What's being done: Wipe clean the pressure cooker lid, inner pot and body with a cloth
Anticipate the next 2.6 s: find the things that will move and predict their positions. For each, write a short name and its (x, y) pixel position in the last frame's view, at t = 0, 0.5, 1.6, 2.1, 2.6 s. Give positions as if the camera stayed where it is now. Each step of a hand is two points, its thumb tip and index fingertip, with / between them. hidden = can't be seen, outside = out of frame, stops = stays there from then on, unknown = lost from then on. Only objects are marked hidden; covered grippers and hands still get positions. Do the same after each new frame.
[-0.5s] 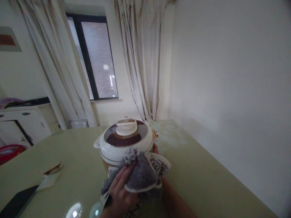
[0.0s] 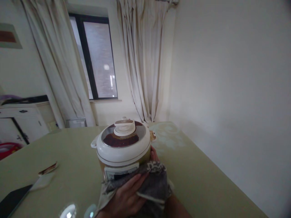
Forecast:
grey patterned cloth: (139, 188) (104, 159) (148, 144) (138, 172) hidden
white and gold pressure cooker: (124, 155) (130, 155) (122, 157) (125, 156) (128, 155)
left hand: (141, 195)/(147, 190) (104, 138)/(103, 140) (154, 129)/(150, 126) (153, 173)/(154, 168) unknown

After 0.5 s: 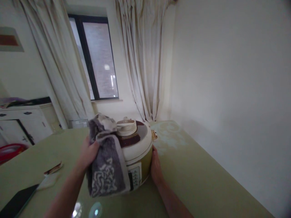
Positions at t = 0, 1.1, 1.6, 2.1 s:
grey patterned cloth: (107, 159) (150, 144) (141, 172) hidden
white and gold pressure cooker: (132, 154) (124, 157) (127, 156) (131, 155)
left hand: (106, 139)/(106, 140) (156, 129)/(152, 126) (155, 173)/(156, 168) unknown

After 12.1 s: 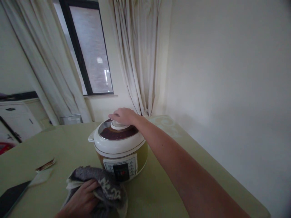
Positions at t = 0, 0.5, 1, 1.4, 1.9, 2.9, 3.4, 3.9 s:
grey patterned cloth: (100, 191) (101, 174) (103, 154) (104, 136) (118, 141) (112, 160) (123, 148) (118, 150)
right hand: (105, 117)/(114, 120) (106, 116)/(115, 120) (109, 116)/(114, 119) (116, 110)/(111, 110) (110, 108)/(111, 117) (114, 113)/(113, 118) (113, 116)/(113, 121) (112, 118)/(111, 121)

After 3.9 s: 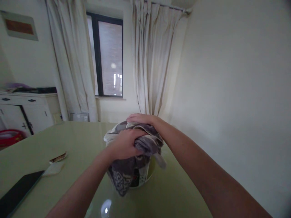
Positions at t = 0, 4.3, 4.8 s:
grey patterned cloth: (134, 153) (141, 178) (139, 197)
left hand: (142, 146)/(148, 140) (150, 180)/(153, 178) (145, 199)/(145, 202)

